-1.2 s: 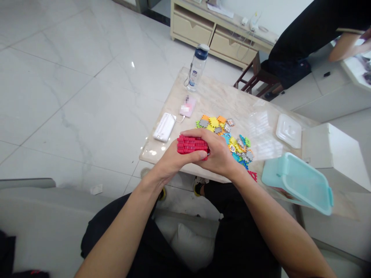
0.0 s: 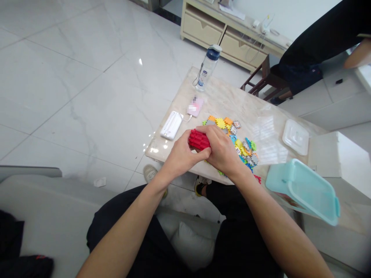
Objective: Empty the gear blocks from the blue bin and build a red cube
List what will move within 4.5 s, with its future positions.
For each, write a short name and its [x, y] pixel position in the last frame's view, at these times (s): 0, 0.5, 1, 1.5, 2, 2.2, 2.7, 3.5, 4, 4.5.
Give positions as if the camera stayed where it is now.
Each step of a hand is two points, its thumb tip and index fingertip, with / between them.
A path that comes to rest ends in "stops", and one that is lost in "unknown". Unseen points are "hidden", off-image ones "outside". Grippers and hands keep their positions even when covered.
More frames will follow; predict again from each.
stack of red gear blocks: [200, 141] [201, 142] [199, 141] [201, 141] [199, 139] [199, 140] [199, 140] [197, 137] [195, 135] [193, 134]
left hand: [209, 151]/[201, 139] [210, 153]/[203, 141] [210, 151]/[202, 138] [213, 151]/[202, 141] [210, 146]/[198, 138] [210, 146]/[198, 139] [210, 145]/[198, 140] [207, 141]/[196, 135] [204, 132]/[199, 133] [200, 133]/[194, 131]
right hand: [200, 144]/[191, 133] [200, 146]/[194, 130] [198, 146]/[190, 132] [199, 148]/[195, 128] [204, 147]/[194, 128] [203, 148]/[194, 128] [200, 147]/[194, 130] [196, 149]/[195, 124] [193, 147]/[194, 118] [196, 145]/[196, 120]

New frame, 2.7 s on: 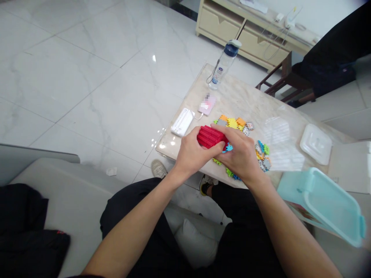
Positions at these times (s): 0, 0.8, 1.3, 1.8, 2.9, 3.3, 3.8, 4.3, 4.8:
stack of red gear blocks: [212, 138] [211, 135] [209, 133] [207, 132] [217, 128] [218, 127] [218, 128] [220, 133] [224, 139]
left hand: [223, 144]/[210, 138] [220, 140]/[210, 133] [219, 131]/[213, 131] [214, 131]/[208, 129] [222, 132]/[215, 120] [221, 131]/[213, 123] [218, 142]/[211, 117] [223, 151]/[215, 115] [226, 160]/[220, 118]
right hand: [212, 146]/[208, 128] [208, 148]/[210, 122] [206, 145]/[210, 115] [210, 143]/[211, 117] [220, 132]/[212, 117] [219, 131]/[212, 120] [217, 142]/[216, 116] [215, 153]/[225, 116] [220, 156]/[227, 122]

